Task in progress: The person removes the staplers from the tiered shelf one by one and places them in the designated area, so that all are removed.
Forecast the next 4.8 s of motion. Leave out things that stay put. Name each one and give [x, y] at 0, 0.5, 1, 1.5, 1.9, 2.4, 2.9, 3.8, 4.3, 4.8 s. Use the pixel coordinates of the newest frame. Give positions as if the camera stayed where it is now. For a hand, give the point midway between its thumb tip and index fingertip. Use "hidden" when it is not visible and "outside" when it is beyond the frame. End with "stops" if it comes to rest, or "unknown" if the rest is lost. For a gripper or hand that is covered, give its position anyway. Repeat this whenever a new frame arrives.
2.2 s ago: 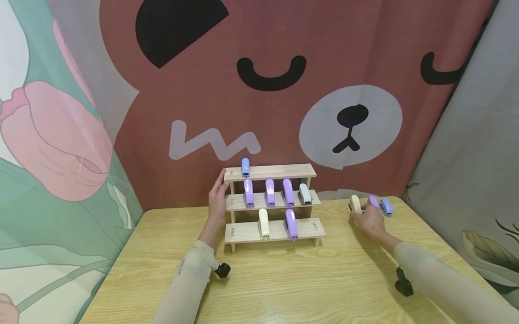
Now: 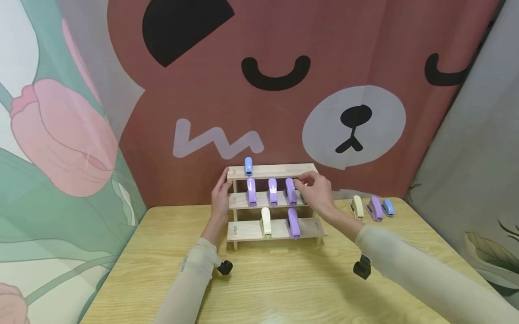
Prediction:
small blue stapler: [248, 166] [248, 166] [248, 166] [249, 165] [249, 165] [248, 165] [248, 163] [261, 161] [283, 158] [308, 159]
right hand: [299, 181] [276, 176] [260, 173] [251, 170] [249, 170] [250, 170] [249, 169] [264, 166] [287, 165] [309, 166]

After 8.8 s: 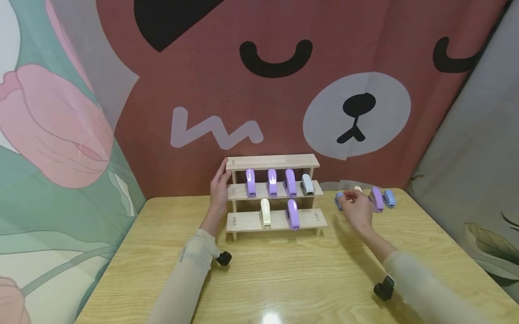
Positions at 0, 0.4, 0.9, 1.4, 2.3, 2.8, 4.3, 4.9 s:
pale grey-blue stapler: [307, 184] [307, 184] [307, 184] [307, 184] [308, 185] [310, 183] [359, 189] [392, 202]
right hand: [345, 196] [337, 194] [319, 194] [310, 193] [311, 194] [314, 193] [364, 199] [398, 213]

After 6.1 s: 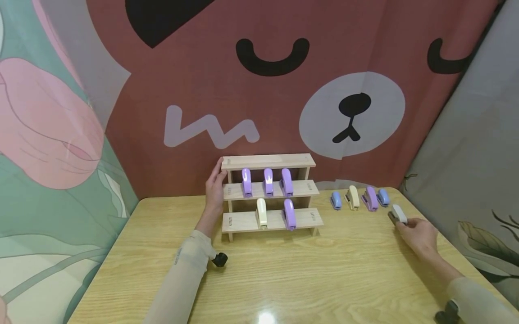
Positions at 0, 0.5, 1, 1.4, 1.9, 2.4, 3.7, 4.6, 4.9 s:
right hand: [406, 224] [407, 226] [408, 210] [392, 197] [355, 191] [319, 188] [289, 192] stops

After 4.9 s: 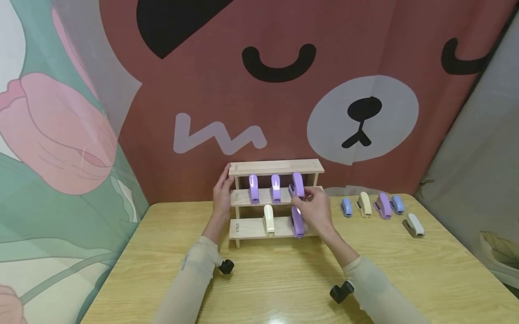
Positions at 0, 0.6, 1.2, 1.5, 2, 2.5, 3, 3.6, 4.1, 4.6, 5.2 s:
purple stapler: [298, 185] [303, 184] [316, 188] [329, 193] [358, 207] [384, 213] [398, 223] [398, 225] [399, 227] stops
right hand: [299, 195] [303, 193] [315, 198] [330, 204] [359, 219] [387, 228] [398, 233] [403, 236] [404, 240] [405, 239] [406, 224]

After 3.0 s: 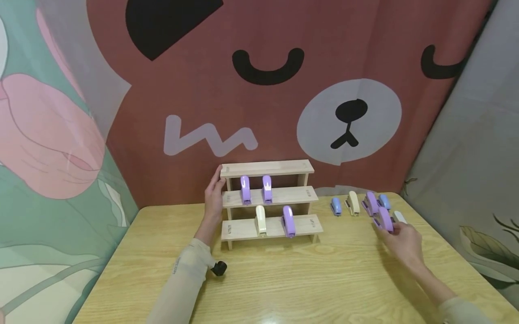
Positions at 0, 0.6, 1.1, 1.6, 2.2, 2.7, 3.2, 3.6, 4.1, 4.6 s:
right hand: [385, 229] [390, 232] [391, 236] [392, 235] [393, 221] [371, 213] [344, 207] [319, 204] [291, 205] [272, 201]

